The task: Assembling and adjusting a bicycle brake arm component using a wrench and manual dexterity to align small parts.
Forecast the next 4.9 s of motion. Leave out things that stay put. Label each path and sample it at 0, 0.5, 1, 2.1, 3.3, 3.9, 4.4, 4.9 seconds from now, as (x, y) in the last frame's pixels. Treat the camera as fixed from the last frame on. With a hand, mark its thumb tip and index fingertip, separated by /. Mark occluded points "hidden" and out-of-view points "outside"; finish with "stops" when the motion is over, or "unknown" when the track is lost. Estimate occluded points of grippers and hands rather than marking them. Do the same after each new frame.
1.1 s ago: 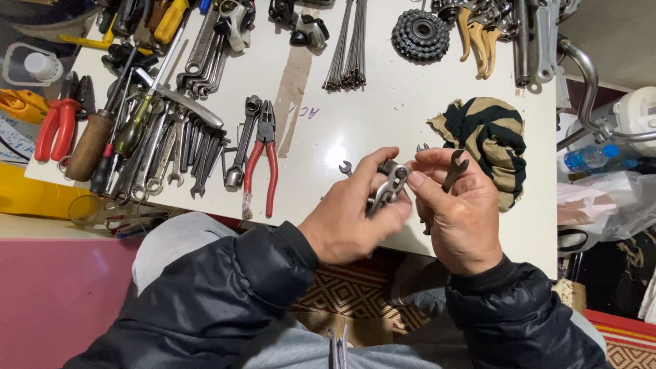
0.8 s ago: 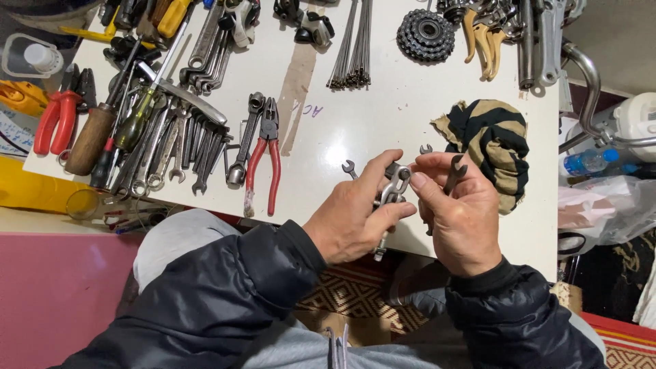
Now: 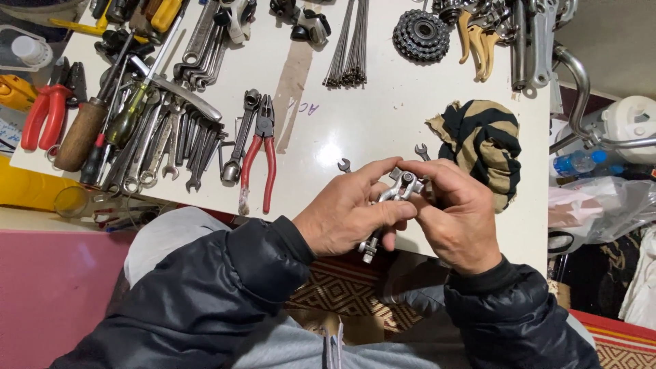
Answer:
silver bicycle brake caliper: (394, 200) (390, 204) (389, 205) (374, 199) (361, 203) (362, 198) (366, 205) (359, 211)
dark open-end wrench: (429, 193) (426, 197) (426, 197) (417, 192) (408, 193) (403, 190) (402, 195) (402, 202)
left hand: (412, 207)/(408, 161) (409, 216)/(412, 175) (409, 216)/(411, 175) (368, 163)/(384, 164) (372, 159)/(387, 176) (372, 150)/(387, 168) (376, 154)/(383, 184) (373, 165)/(378, 197)
right hand: (405, 192)/(406, 163) (411, 198)/(403, 174) (410, 195)/(403, 169) (398, 185)/(391, 169) (383, 196)/(395, 174) (397, 191)/(392, 180) (388, 189)/(385, 175) (381, 191)/(370, 180)

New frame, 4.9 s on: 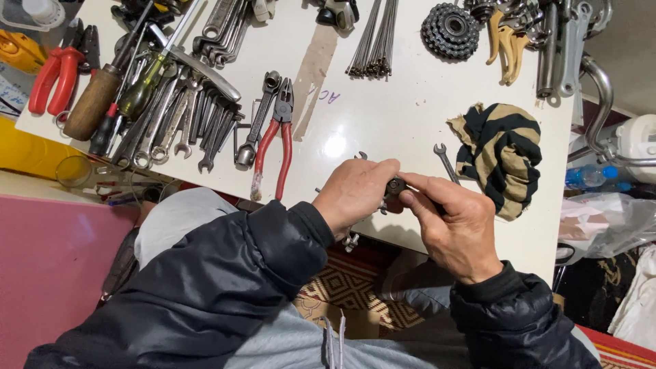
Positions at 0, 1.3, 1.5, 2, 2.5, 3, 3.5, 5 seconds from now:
dark open-end wrench: (426, 202) (431, 196) (434, 192) (445, 196) (450, 196) (443, 208) (432, 214) hidden
left hand: (400, 161)/(400, 194) (404, 154)/(398, 195) (407, 182)/(417, 196) (409, 175)/(417, 180) (398, 190)/(408, 188) (401, 192)/(409, 202) (405, 173)/(401, 213) (392, 192)/(402, 212)
right hand: (404, 188)/(395, 176) (409, 189)/(410, 172) (420, 187)/(422, 174) (421, 190)/(422, 175) (437, 188)/(424, 173) (423, 196)/(410, 181) (403, 204)/(398, 198) (398, 202)/(419, 192)

